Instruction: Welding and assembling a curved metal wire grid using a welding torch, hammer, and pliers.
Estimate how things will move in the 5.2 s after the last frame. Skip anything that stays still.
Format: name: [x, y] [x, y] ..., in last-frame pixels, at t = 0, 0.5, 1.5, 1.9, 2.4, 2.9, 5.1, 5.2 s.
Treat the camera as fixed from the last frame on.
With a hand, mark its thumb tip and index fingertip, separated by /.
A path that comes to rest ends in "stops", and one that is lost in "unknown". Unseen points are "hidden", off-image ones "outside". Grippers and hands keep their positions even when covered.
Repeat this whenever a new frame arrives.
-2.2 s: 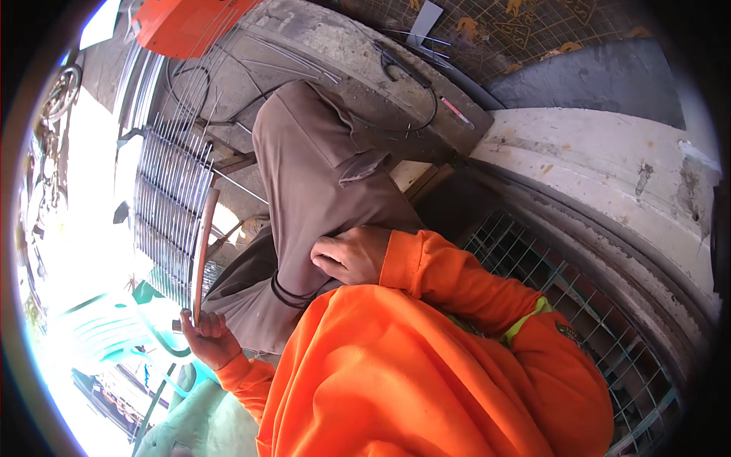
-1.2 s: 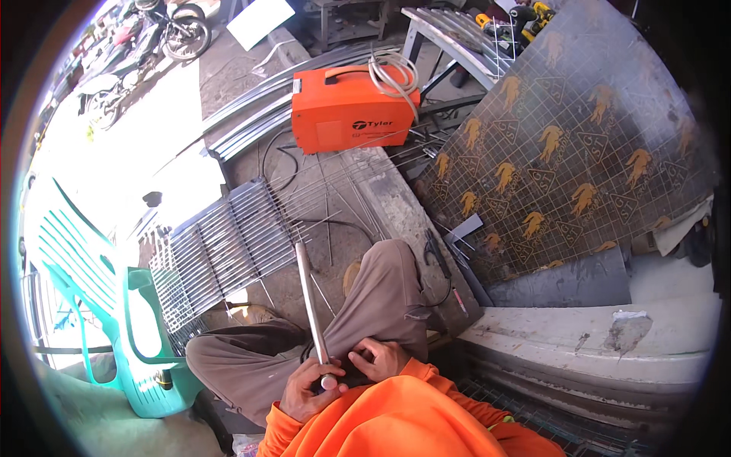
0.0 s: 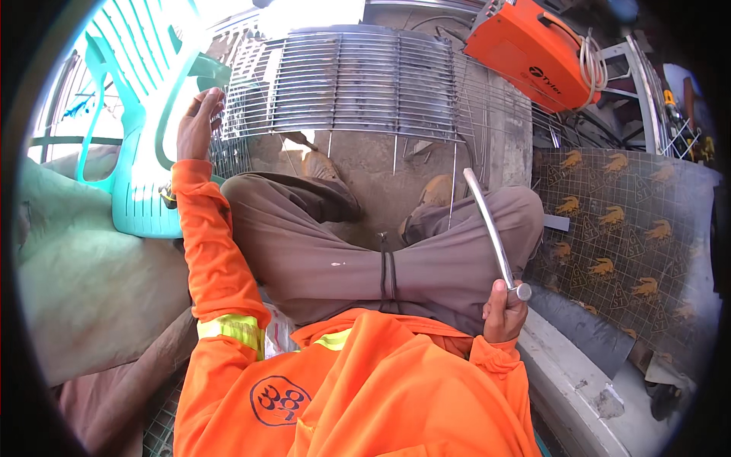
T-shaped steel hammer: [495, 234] [496, 245] [492, 234] [467, 185] [459, 176] [438, 185] [472, 159] [438, 172]
left hand: [213, 90]/[218, 92] [225, 79]/[227, 88] [222, 72]/[227, 79] [216, 74]/[222, 79] [215, 79]/[222, 84] [213, 80]/[223, 84] unknown
right hand: [498, 284]/[497, 294] [503, 297]/[510, 286] [495, 286]/[501, 281] [475, 247]/[481, 236] [458, 242]/[467, 231] [449, 239]/[454, 229] [478, 237]/[486, 225] [453, 219]/[458, 210]

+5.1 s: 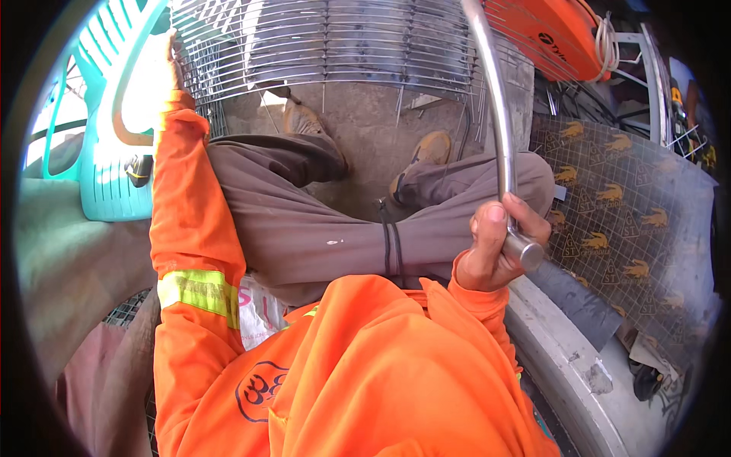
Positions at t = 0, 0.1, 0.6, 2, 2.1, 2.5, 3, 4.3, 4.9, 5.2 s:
T-shaped steel hammer: [503, 126] [456, 134] [499, 127] [503, 134] [458, 140] [457, 136] [471, 134] [499, 170] [508, 106] [521, 92]
metal wire grid: hidden hidden hidden [355, 33] [352, 36] [355, 30] [354, 30] [359, 19] [348, 14] [353, 15]
right hand: [504, 216]/[514, 202] [472, 189]/[476, 180] [496, 201]/[503, 190] [499, 224]/[510, 213] [476, 199]/[482, 188] [470, 194]/[475, 185] [479, 200]/[486, 192] [534, 214]/[533, 206] [521, 131]/[522, 130] [537, 131]/[540, 128]

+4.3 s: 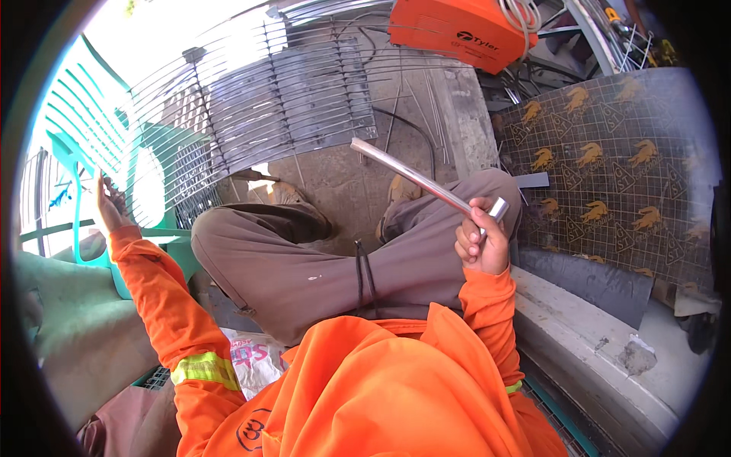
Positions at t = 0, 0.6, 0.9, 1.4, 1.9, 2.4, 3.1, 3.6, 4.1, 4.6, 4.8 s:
T-shaped steel hammer: [428, 184] [428, 121] [433, 102] [437, 109] [441, 117] [435, 122] [468, 56] [425, 132] [381, 134] [377, 145] [411, 129]
metal wire grid: [291, 97] [279, 98] [284, 97] [294, 77] [280, 106] [247, 117] [259, 94] [264, 103] [258, 100] stops
left hand: [98, 175]/[102, 170] [96, 191]/[101, 188] [96, 197]/[101, 194] [94, 204]/[102, 199] [82, 248]/[87, 229] [73, 278]/[78, 263] [107, 194]/[124, 189] [116, 195]/[128, 194] stops
right hand: [480, 210]/[477, 203] [450, 137]/[453, 135] [464, 129]/[466, 125] unknown

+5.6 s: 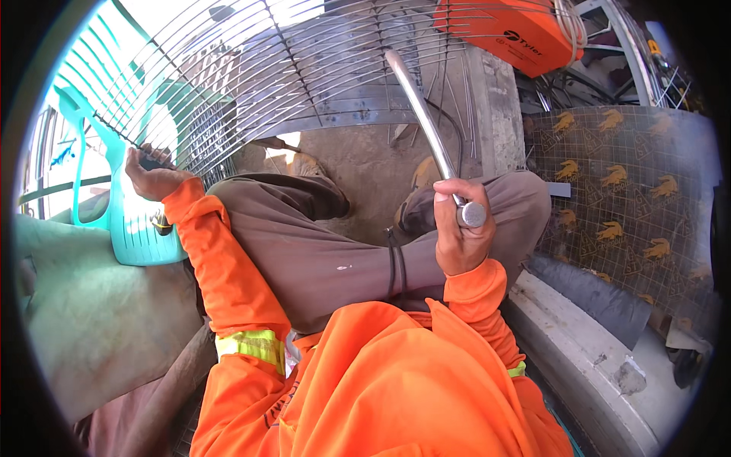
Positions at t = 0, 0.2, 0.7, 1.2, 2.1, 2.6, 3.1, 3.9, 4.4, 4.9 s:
T-shaped steel hammer: [429, 131] [490, 128] [427, 134] [444, 131] [542, 138] [431, 125] [467, 124] [444, 135] [462, 113] [425, 124]
metal wire grid: [304, 63] [306, 63] [305, 63] [302, 66] [304, 61] [298, 58] [293, 54] [295, 49] stops
right hand: [449, 208]/[453, 196] [467, 220]/[473, 214] [450, 201]/[451, 192] [452, 208]/[455, 196] [474, 214]/[481, 211] [441, 199]/[441, 193] [469, 203]/[470, 200] [456, 205]/[456, 200] [465, 213]/[471, 212] [432, 203]/[436, 196]

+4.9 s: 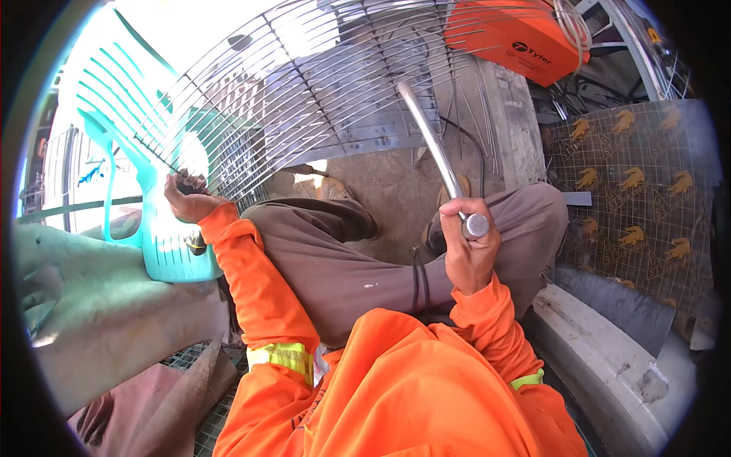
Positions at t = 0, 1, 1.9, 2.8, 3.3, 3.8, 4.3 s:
T-shaped steel hammer: [435, 149] [446, 163] [444, 151] [459, 132] [488, 120] [502, 102] [428, 114]
right hand: [447, 222]/[449, 216] [452, 231]/[455, 230] [452, 234]/[452, 236] [453, 219]/[458, 220] [471, 221]/[477, 223] [463, 206]/[469, 212] [439, 189]/[441, 190]

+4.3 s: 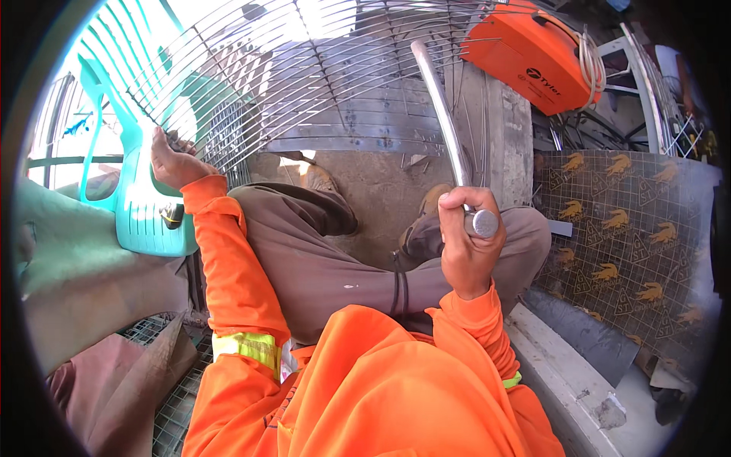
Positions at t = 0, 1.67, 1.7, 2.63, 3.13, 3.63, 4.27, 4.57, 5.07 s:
T-shaped steel hammer: [448, 128] [473, 172] [476, 174] [471, 183] [497, 221] [543, 250] hidden hidden hidden
metal wire grid: [331, 66] [349, 68] [350, 62] [343, 70] stops
left hand: [153, 132]/[166, 129] [219, 108]/[237, 104] [221, 107]/[237, 106] [287, 182]/[296, 185] [268, 241]/[269, 233] [237, 200]/[229, 229] [246, 185]/[235, 215] [259, 179]/[247, 208] [345, 265]/[320, 266]
right hand: [443, 205]/[446, 207] [485, 222]/[486, 222] [484, 223]/[485, 224] [469, 248]/[473, 237] [519, 265]/[524, 253] [535, 281]/[534, 277] [444, 244]/[443, 239] [488, 250]/[491, 242] [539, 250]/[549, 238]

